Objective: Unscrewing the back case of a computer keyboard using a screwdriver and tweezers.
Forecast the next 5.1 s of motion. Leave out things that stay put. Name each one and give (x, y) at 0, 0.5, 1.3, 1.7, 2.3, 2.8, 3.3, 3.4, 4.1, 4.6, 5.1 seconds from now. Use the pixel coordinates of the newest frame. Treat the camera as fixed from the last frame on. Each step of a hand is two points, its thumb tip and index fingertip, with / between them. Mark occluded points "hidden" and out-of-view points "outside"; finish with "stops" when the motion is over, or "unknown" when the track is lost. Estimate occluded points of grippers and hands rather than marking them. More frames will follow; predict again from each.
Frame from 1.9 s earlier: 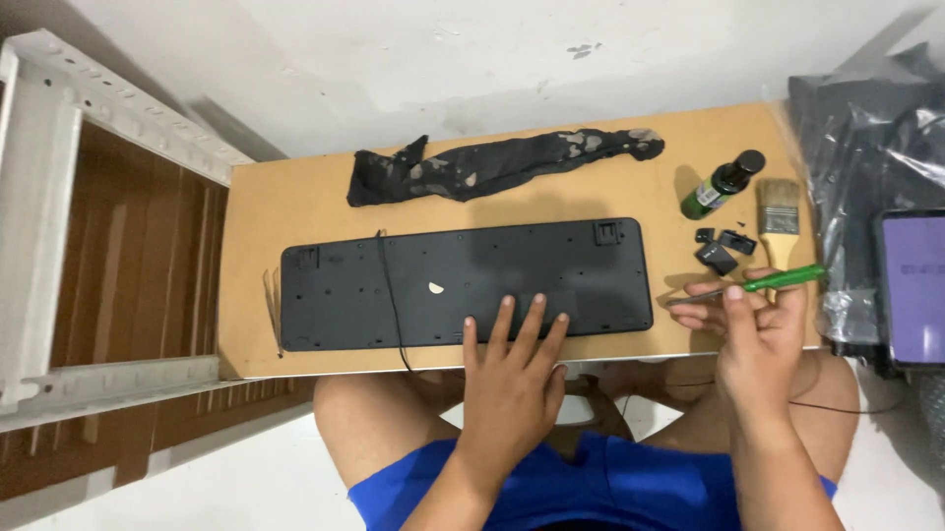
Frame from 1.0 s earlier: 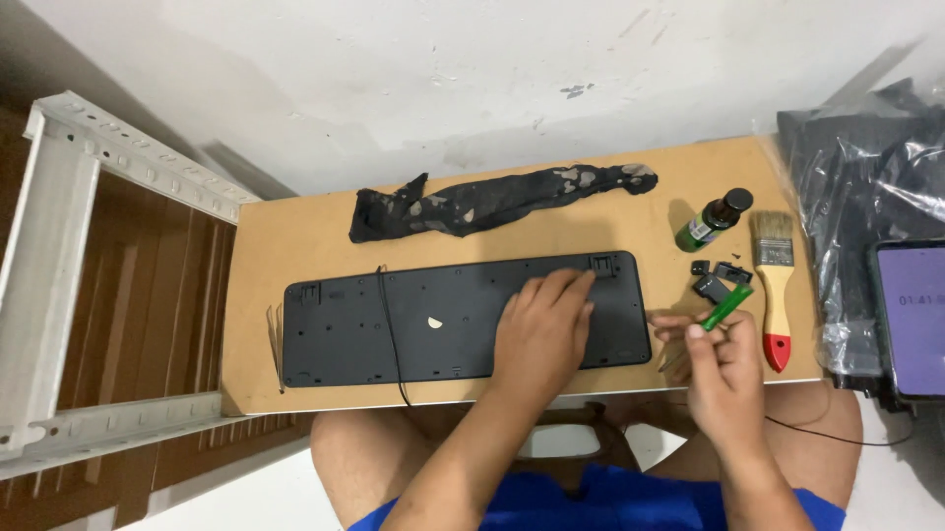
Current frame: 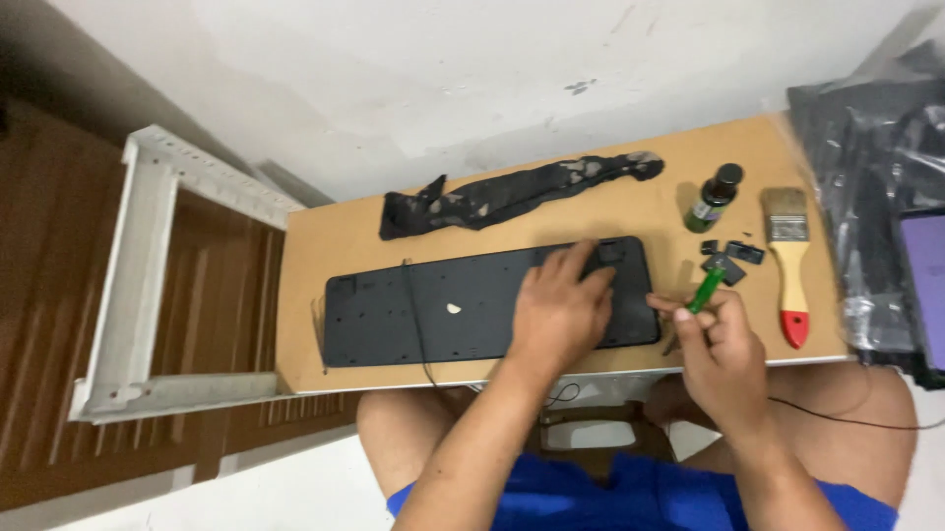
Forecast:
green-handled screwdriver: (695, 305) (713, 311) hidden hidden (738, 326) (625, 286) (535, 268) (535, 269) hidden hidden hidden
black computer keyboard: (489, 304) (489, 304) (489, 304) (497, 306) (518, 307) stops
left hand: (606, 292)/(609, 262) (417, 359)/(372, 338) (361, 386)/(351, 374) (338, 369)/(319, 351) (359, 379)/(349, 360) (424, 354)/(427, 329) (486, 343)/(483, 317) (486, 343)/(483, 318) (469, 297)/(491, 281) (493, 295)/(505, 295) (491, 299)/(492, 306)

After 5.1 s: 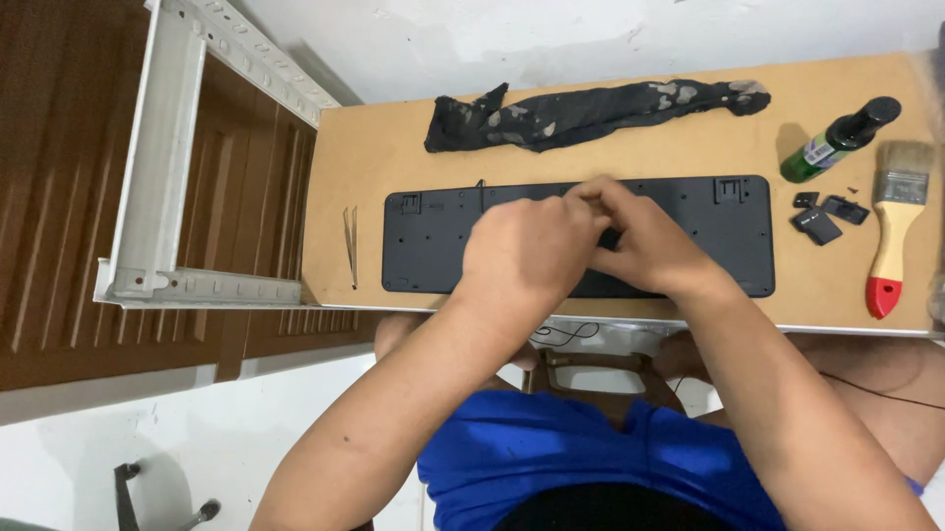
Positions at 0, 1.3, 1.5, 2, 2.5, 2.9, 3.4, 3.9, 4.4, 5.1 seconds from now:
green-handled screwdriver: hidden hidden hidden hidden hidden hidden hidden hidden (497, 231) (436, 295)
left hand: (561, 227)/(560, 235) (555, 219)/(567, 227) (556, 209)/(557, 220) (547, 212)/(554, 224) (544, 212)/(554, 234) (537, 210)/(553, 227) (531, 212)/(546, 237) (546, 198)/(491, 225) (479, 210)/(443, 253) (403, 311)/(406, 315)
right hand: (568, 253)/(568, 206) (590, 229)/(578, 247) (566, 229)/(586, 216) (560, 246)/(566, 222) (566, 240)/(584, 223) (565, 239)/(586, 229) (579, 245)/(586, 244) (569, 243)/(579, 240) (568, 236)/(576, 240) (870, 195)/(865, 191)

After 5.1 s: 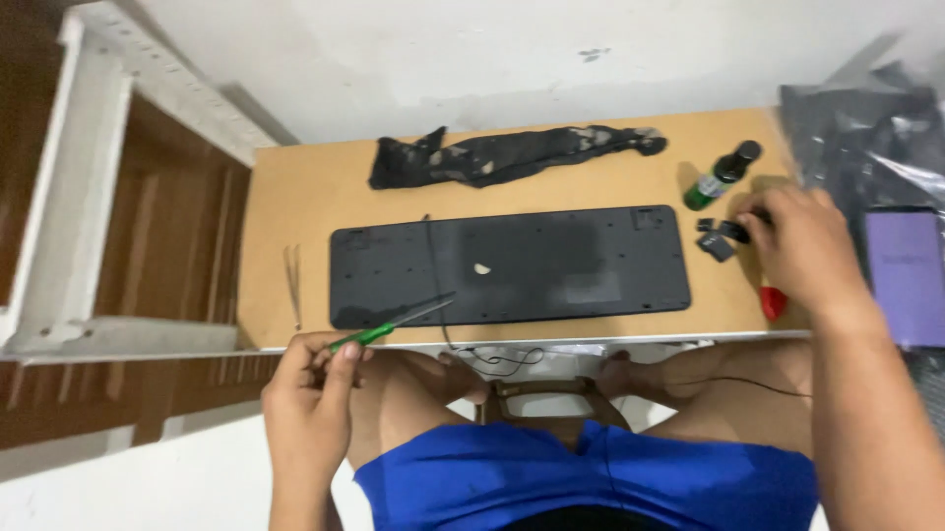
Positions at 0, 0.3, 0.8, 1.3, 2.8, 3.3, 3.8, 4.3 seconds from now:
green-handled screwdriver: (384, 327) (363, 325) (498, 183) (505, 192) hidden hidden hidden hidden
left hand: (350, 346)/(353, 350) (332, 341)/(331, 329) (493, 175)/(510, 145) (492, 174)/(523, 149) (482, 170)/(490, 194) (489, 169)/(488, 190) (515, 161)/(516, 181) (468, 173)/(484, 200)
right hand: (748, 219)/(744, 216) (767, 202)/(761, 199) (508, 221)/(494, 207) (512, 212)/(503, 208) (504, 195)/(517, 203) (517, 202)/(507, 217) (513, 194)/(537, 232) (492, 211)/(509, 202)

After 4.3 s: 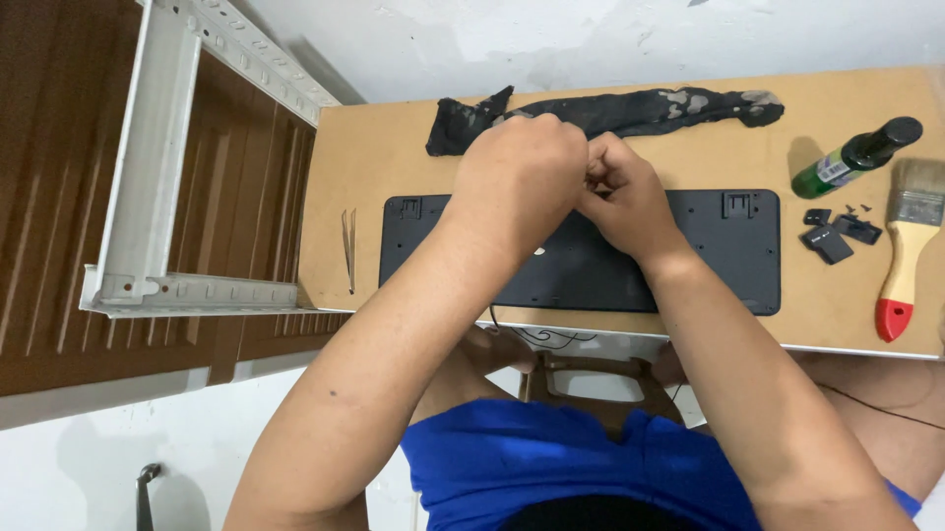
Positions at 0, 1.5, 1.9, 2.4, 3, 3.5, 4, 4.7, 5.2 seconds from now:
green-handled screwdriver: hidden hidden hidden (496, 170) (505, 388) (486, 371) (453, 355) (439, 278) (454, 174)
left hand: (533, 146)/(548, 176) (551, 152)/(557, 142) (541, 141)/(545, 145) (472, 157)/(450, 170) (478, 381)/(481, 392) (466, 378)/(469, 363) (459, 358)/(463, 352) (435, 266)/(436, 256) (450, 166)/(449, 157)
right hand: (557, 186)/(577, 178) (567, 165)/(562, 184) (569, 199)/(574, 200) (570, 204)/(568, 196) (882, 212)/(866, 203) (917, 238)/(901, 217) (490, 289)/(487, 241) (547, 200)/(534, 190) (515, 216)/(493, 197)

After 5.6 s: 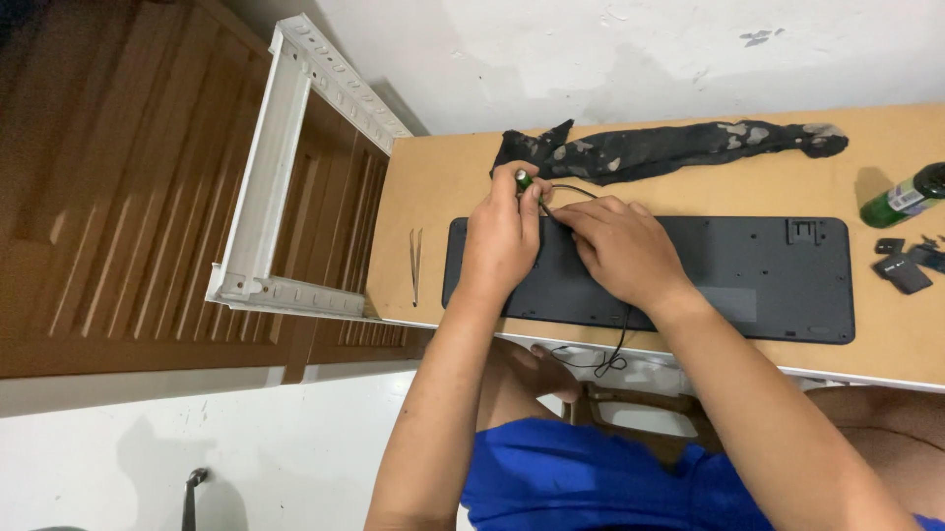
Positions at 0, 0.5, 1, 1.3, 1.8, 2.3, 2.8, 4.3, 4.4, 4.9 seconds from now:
left hand: (532, 186)/(533, 177) (541, 182)/(545, 186) (532, 200)/(550, 182) (528, 195)/(540, 205) (532, 187)/(536, 207) (542, 187)/(548, 164) (531, 177)/(532, 199) (528, 183)/(532, 193) (525, 181)/(529, 193) (545, 187)/(542, 175)
right hand: (575, 235)/(560, 220) (568, 230)/(563, 214) (545, 210)/(542, 201) (547, 215)/(550, 214) (556, 213)/(565, 225) (551, 210)/(558, 223) (551, 210)/(570, 228) (551, 215)/(570, 227) (548, 218)/(566, 226) (549, 216)/(562, 224)

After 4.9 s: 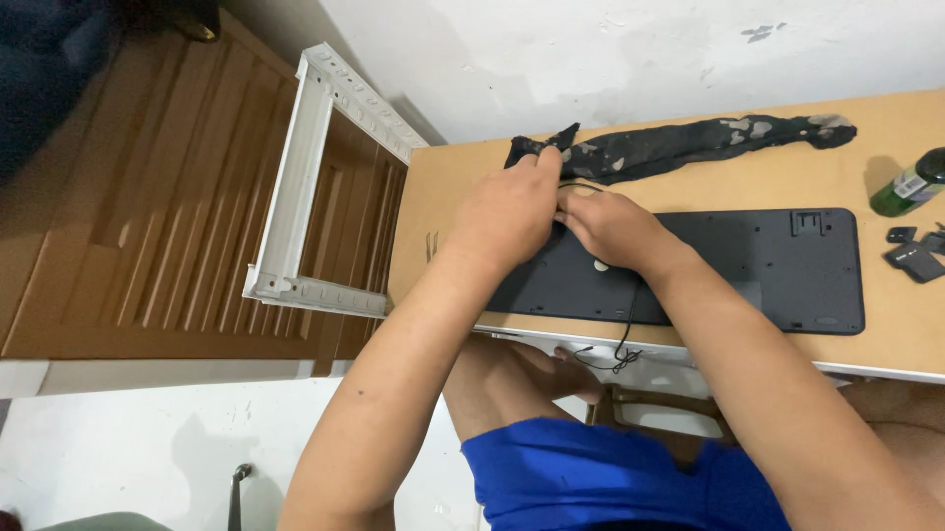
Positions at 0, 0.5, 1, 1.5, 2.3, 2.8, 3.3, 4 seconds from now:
green-handled screwdriver: hidden hidden hidden hidden (469, 275) (485, 284) (491, 281) hidden
left hand: (544, 186)/(544, 176) (559, 170)/(525, 193) (541, 178)/(524, 193) (528, 179)/(528, 184) (434, 272)/(457, 314) (453, 283)/(475, 322) (461, 282)/(485, 316) (543, 202)/(552, 195)

